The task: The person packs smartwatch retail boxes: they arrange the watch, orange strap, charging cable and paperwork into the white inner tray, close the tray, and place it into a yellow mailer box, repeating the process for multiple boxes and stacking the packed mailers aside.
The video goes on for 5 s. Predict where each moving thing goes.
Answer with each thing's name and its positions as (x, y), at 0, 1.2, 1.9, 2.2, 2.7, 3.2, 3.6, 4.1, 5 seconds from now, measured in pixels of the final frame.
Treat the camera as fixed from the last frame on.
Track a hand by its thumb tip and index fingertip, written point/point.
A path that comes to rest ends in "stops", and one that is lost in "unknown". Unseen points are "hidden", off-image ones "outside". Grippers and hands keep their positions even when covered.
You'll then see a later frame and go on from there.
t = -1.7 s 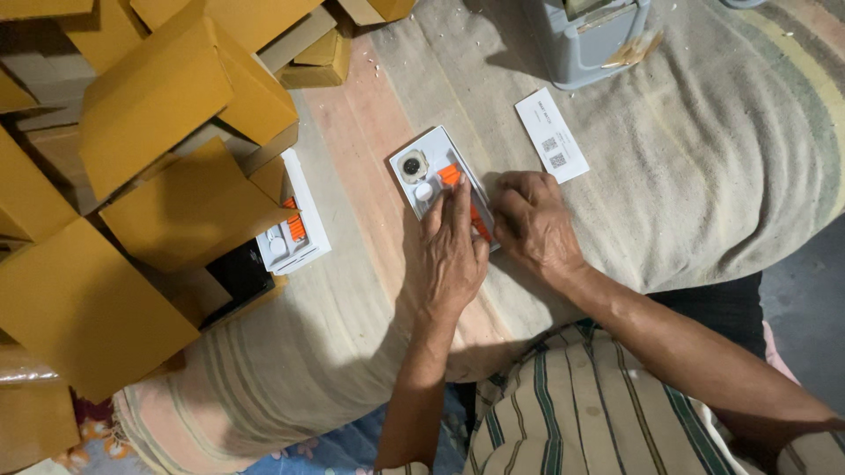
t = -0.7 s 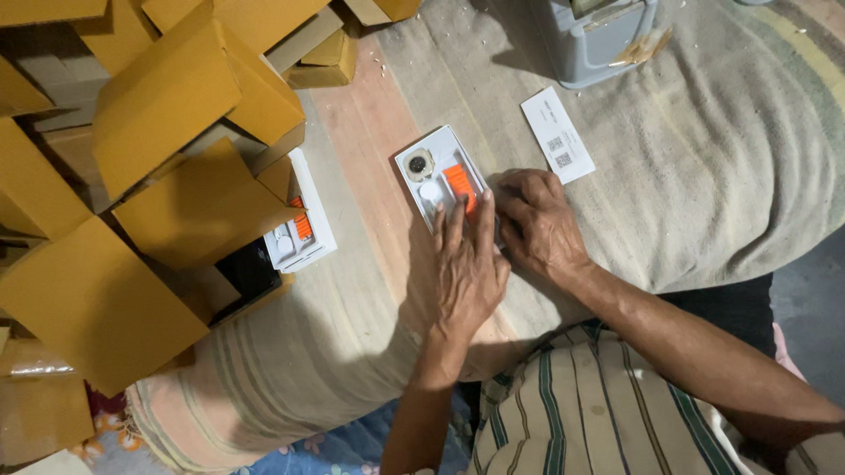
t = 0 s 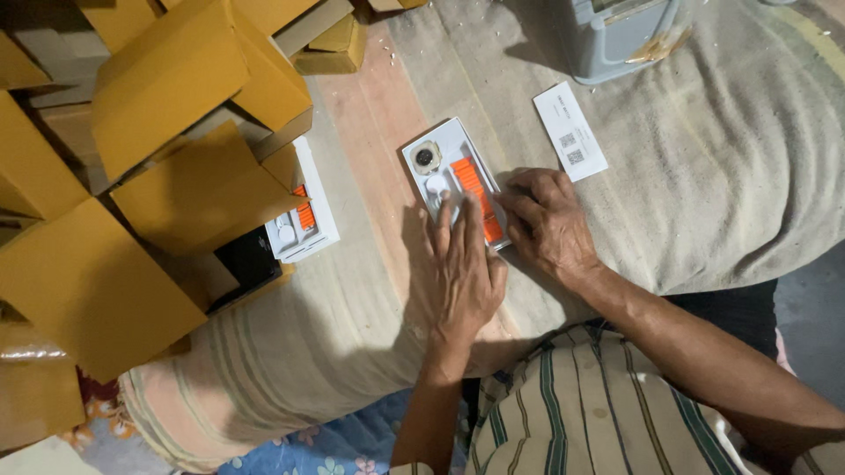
white tray with smartwatch and orange strap: (457, 182) (455, 188) (456, 188) (459, 190) (458, 195) (458, 191) (466, 201) (460, 194) (452, 184)
left hand: (492, 251)/(470, 197) (502, 176)/(456, 160) (534, 234)/(480, 208) (487, 215)/(472, 189) (488, 219)/(496, 186) (485, 218)/(488, 196) (447, 164)/(463, 145) (464, 214)/(487, 195) (480, 233)/(471, 204)
right hand: (510, 216)/(500, 195) (503, 222)/(502, 196) (502, 222)/(497, 199) (506, 219)/(509, 180) (507, 211)/(509, 188) (508, 206)/(519, 185) (509, 209)/(518, 189) (508, 208)/(517, 189) (474, 172)/(483, 161)

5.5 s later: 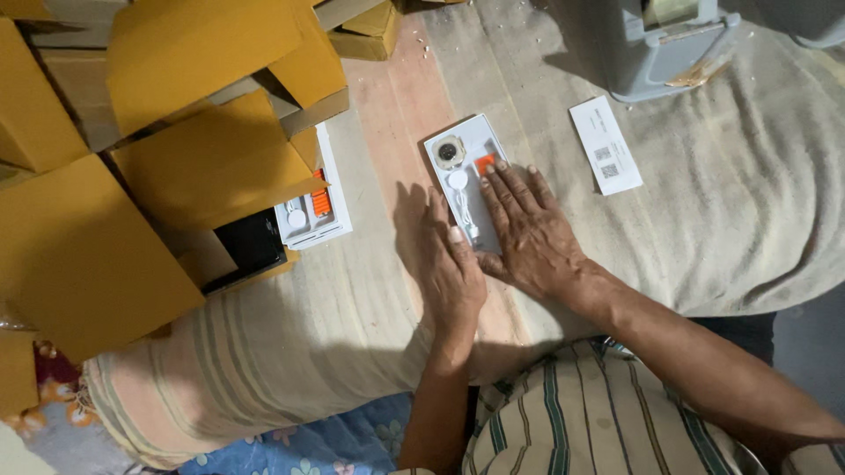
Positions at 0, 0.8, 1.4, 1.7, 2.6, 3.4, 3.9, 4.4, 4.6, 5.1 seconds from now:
white tray with smartwatch and orange strap: (475, 185) (474, 185) (530, 177) (549, 203) (529, 184) (533, 184) (485, 176) (376, 240) (519, 114) (534, 183)
white paper leaflet with QR codes: (605, 145) (605, 145) (628, 127) (669, 162) (562, 248) (560, 289) (553, 291) (552, 288) (555, 289) (556, 228)
left hand: (453, 226)/(432, 192) (441, 217)/(426, 187) (535, 224)/(531, 112) (521, 246)/(503, 178) (530, 264)/(537, 257) (515, 235)/(518, 144) (473, 171)/(449, 142) (388, 158)/(198, 132) (516, 181)/(463, 74) (502, 230)/(505, 228)
right hand: (472, 257)/(489, 182) (472, 249)/(488, 156) (637, 152)/(659, 149) (716, 171)/(713, 160) (615, 240)/(611, 209) (581, 295)/(571, 302) (577, 294)/(569, 298) (576, 291)/(567, 296) (581, 293)/(570, 301) (577, 244)/(567, 258)

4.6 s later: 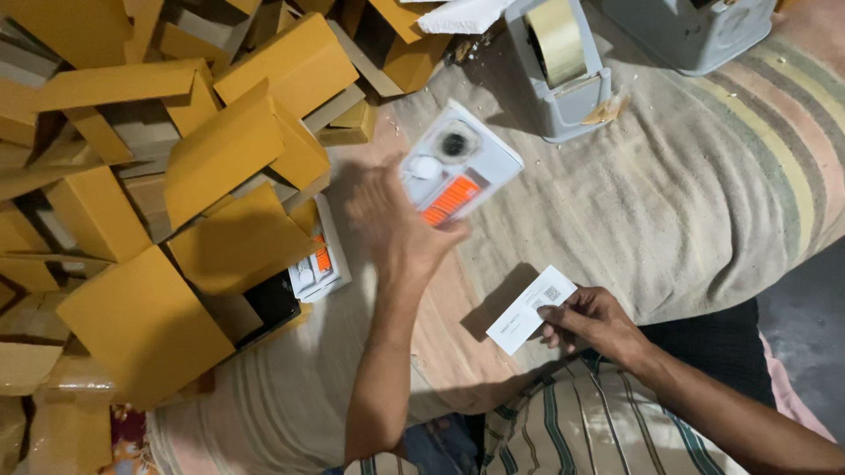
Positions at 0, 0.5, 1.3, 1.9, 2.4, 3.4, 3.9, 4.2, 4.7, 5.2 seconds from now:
white tray with smartwatch and orange strap: (446, 172) (483, 220) (469, 224) (454, 237) stops
white paper leaflet with QR codes: (531, 310) (511, 255) (463, 228) (456, 230) stops
black box lid: (272, 300) (272, 300) (272, 300) (272, 300) (265, 302) (315, 339) (312, 342) (342, 342) (362, 349) (364, 344)
yellow mailer box: (145, 323) (145, 323) (145, 323) (145, 323) (145, 323) (188, 357) (181, 347) (167, 352) (121, 320) (145, 317)
left hand: (463, 221)/(398, 151) (463, 262)/(468, 261) (431, 240)/(416, 257) (280, 320)/(268, 312) (283, 324)/(282, 324) (291, 349)/(225, 372) (266, 362)/(206, 375) (221, 400)/(203, 391) (183, 353)/(164, 348) (257, 329)/(217, 319)
right hand: (549, 310)/(544, 320) (528, 266)/(525, 280) (498, 228)/(525, 227) (543, 274)/(555, 272) (539, 278)/(555, 276) (513, 301)/(514, 285) (363, 350)/(344, 343) (407, 361)/(395, 354) (395, 331)/(390, 303) (401, 284)/(388, 270)

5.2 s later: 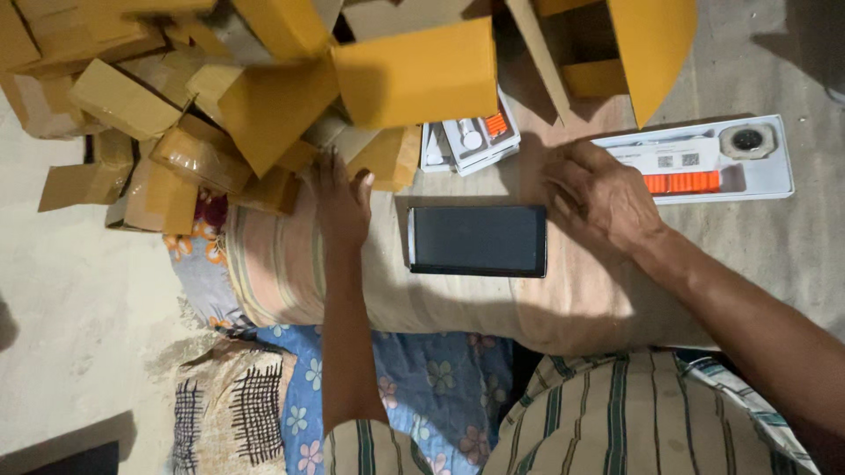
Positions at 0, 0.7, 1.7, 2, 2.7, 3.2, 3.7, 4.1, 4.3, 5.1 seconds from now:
yellow mailer box: (280, 108) (259, 159) (276, 154) (282, 147) (284, 139) (287, 132) outside hidden hidden hidden
yellow mailer box: (416, 73) (416, 73) (436, 111) (426, 106) (474, 160) (623, 77) outside stops
yellow mailer box: (607, 55) (716, 5) outside outside outside outside outside outside outside hidden
left hand: (370, 173)/(337, 146) (323, 201)/(257, 213) (282, 177)/(208, 217) (329, 196)/(228, 214) (323, 188)/(264, 199) (294, 193)/(299, 176) (299, 29)/(247, 23) (613, 50)/outside (549, 63)/outside (556, 172)/(549, 139)
right hand: (555, 192)/(550, 170) (701, 88)/(733, 62) (502, 194)/(527, 76) (467, 157)/(446, 62) (556, 191)/(532, 112) unknown

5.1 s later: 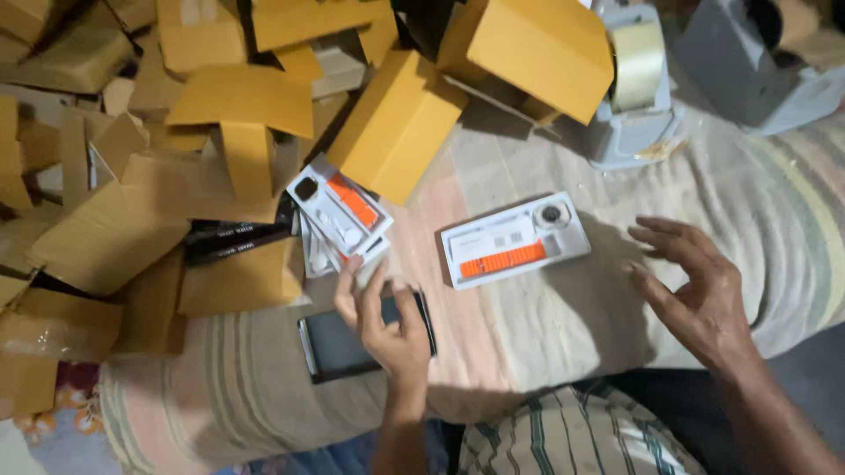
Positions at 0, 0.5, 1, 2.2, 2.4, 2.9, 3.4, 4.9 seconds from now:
white tray with smartwatch and orange strap: (515, 240) (518, 244) (551, 243) stops
black printed smartwatch box lid: hidden hidden hidden (407, 277) (516, 274) (552, 324) (552, 331) (568, 223)
left hand: (397, 281)/(381, 258) (489, 300)/(442, 244) (501, 307)/(461, 231) (327, 316)/(315, 284) (447, 294)/(436, 276) (523, 311)/(523, 320) (514, 334)/(509, 326) (565, 263)/(565, 194)
right hand: (631, 271)/(635, 231) (558, 287)/(585, 191) (600, 270)/(597, 176) (497, 244)/(489, 225) (596, 242)/(589, 222) (593, 323)/(620, 278) (595, 337)/(610, 347) (620, 267)/(677, 222)

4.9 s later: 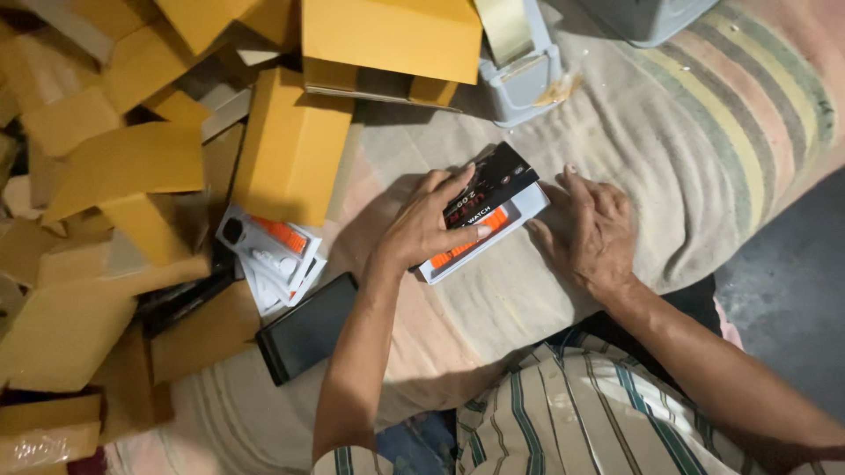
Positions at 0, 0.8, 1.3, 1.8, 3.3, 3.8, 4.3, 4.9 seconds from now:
white tray with smartwatch and orange strap: (486, 235) (486, 222) (485, 215) hidden hidden hidden hidden hidden
black box lid: (310, 329) (310, 329) (310, 329) (310, 329) (310, 329) (310, 329) (310, 329) (329, 316)
black printed smartwatch box lid: (475, 195) (481, 212) (482, 207) (466, 219) outside hidden hidden hidden
left hand: (481, 237)/(466, 166) (499, 254)/(493, 191) (496, 257)/(491, 192) (491, 260)/(419, 217) (463, 246)/(429, 225) (457, 246)/(425, 225) (421, 274)/(409, 261) (267, 366)/(266, 369)
right hand: (534, 226)/(568, 169) (540, 219)/(557, 175) (539, 211)/(550, 176) (476, 241)/(464, 190) outside unknown

